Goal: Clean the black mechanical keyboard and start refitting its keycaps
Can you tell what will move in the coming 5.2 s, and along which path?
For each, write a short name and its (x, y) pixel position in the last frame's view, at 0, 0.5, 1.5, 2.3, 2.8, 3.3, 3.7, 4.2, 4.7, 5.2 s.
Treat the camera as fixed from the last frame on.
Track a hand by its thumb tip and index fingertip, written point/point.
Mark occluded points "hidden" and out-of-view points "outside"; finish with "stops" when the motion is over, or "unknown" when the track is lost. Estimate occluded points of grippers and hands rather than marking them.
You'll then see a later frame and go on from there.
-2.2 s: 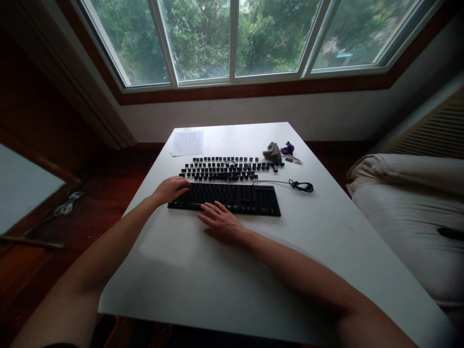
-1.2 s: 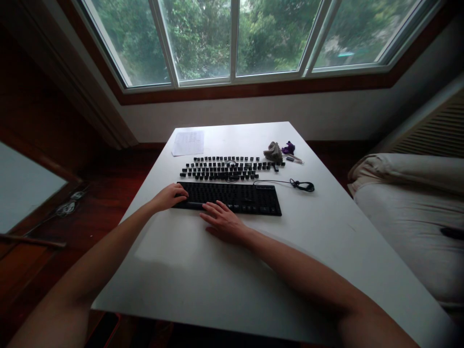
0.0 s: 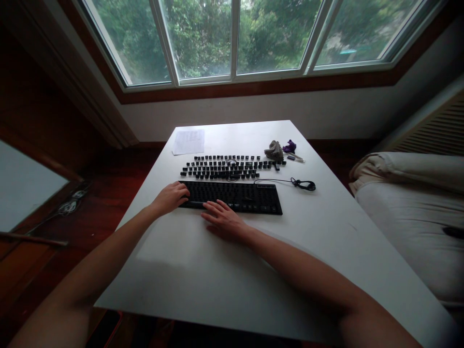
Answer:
black keycap: hidden hidden hidden (196, 174) (195, 173) (192, 175) (189, 192) (190, 196) stops
left hand: (188, 199)/(190, 197) (188, 197)/(188, 198) (188, 196)/(187, 196) (195, 176)/(198, 175) (196, 177)/(198, 174) (193, 178)/(194, 176) (190, 195)/(192, 193) (191, 198)/(193, 196) stops

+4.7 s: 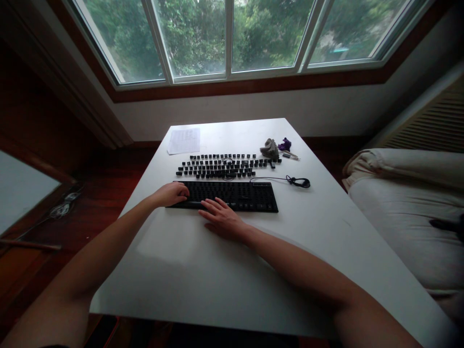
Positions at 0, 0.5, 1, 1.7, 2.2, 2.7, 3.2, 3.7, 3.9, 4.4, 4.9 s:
left hand: (186, 198)/(188, 197) (185, 201)/(186, 199) (188, 197)/(186, 195) (186, 197)/(183, 192) (183, 194)/(183, 190) (178, 194)/(181, 187) (178, 195)/(183, 190) (183, 198)/(182, 189) (182, 196)/(182, 189) (183, 197)/(182, 188) (180, 198)/(184, 195)

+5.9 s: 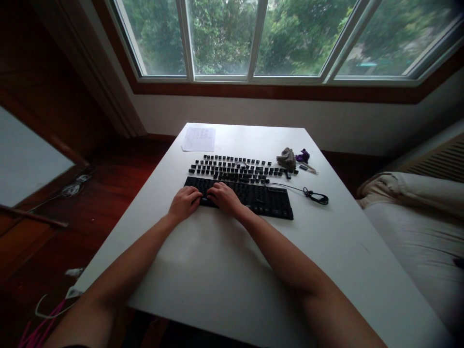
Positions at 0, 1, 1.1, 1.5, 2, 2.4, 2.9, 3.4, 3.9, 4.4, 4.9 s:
left hand: (199, 198)/(203, 196) (197, 197)/(199, 193) (197, 197)/(199, 194) (195, 196)/(197, 192) (195, 195)/(197, 192) (194, 196)/(197, 192) (195, 196)/(197, 192) (196, 196)/(198, 192) (198, 197)/(201, 193) (205, 203)/(212, 197) (206, 205)/(213, 194)
right hand: (208, 197)/(208, 195) (212, 194)/(208, 192) (211, 195)/(207, 193) (207, 197)/(205, 195) (207, 197)/(206, 195) (208, 196)/(207, 194) (207, 195)/(207, 194) (208, 196)/(207, 194) (208, 197)/(207, 194) (217, 187)/(215, 184) (223, 184)/(221, 184)

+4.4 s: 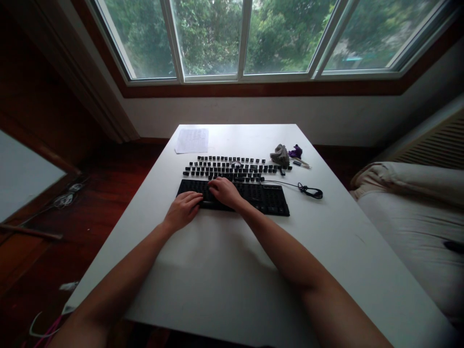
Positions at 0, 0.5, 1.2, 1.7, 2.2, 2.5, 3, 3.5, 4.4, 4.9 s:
black keycap: hidden hidden (209, 175) (205, 173) (207, 183) (207, 193) (204, 197) stops
right hand: (211, 189)/(208, 186) (216, 185)/(215, 185) (210, 177)/(210, 176) (208, 176)/(207, 175) (208, 184)/(207, 182) (208, 195)/(207, 193) (205, 199)/(207, 197) stops

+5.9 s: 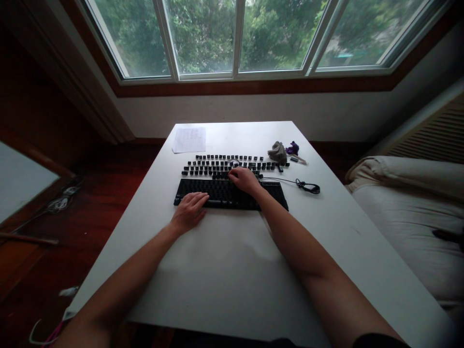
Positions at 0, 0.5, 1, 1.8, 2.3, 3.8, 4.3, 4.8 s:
black keycap: hidden (261, 165) (261, 170) (259, 168) (218, 177) (211, 187) stops
right hand: (231, 175)/(230, 177) (262, 165)/(261, 165) (261, 171)/(262, 172) (258, 168)/(259, 169) (218, 179)/(219, 178) (212, 190)/(212, 188) stops

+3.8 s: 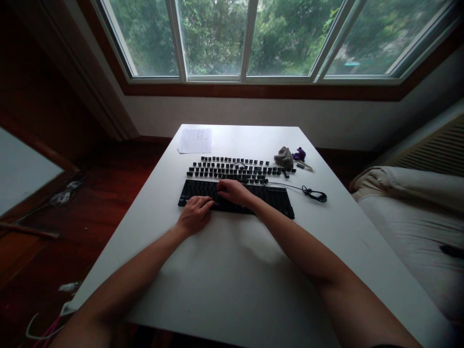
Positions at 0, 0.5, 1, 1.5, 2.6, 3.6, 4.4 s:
black keycap: hidden hidden hidden hidden hidden (222, 176) (223, 197)
left hand: (209, 212)/(216, 203) (210, 212)/(217, 202) (210, 211)/(215, 203) (204, 203)/(208, 200) (224, 222)/(226, 199) (216, 218)/(222, 203) unknown
right hand: (220, 193)/(219, 191) (219, 193)/(218, 193) (220, 196)/(220, 192) (217, 201)/(217, 199) (230, 184)/(229, 186) (225, 182)/(222, 178) (226, 199)/(224, 198)

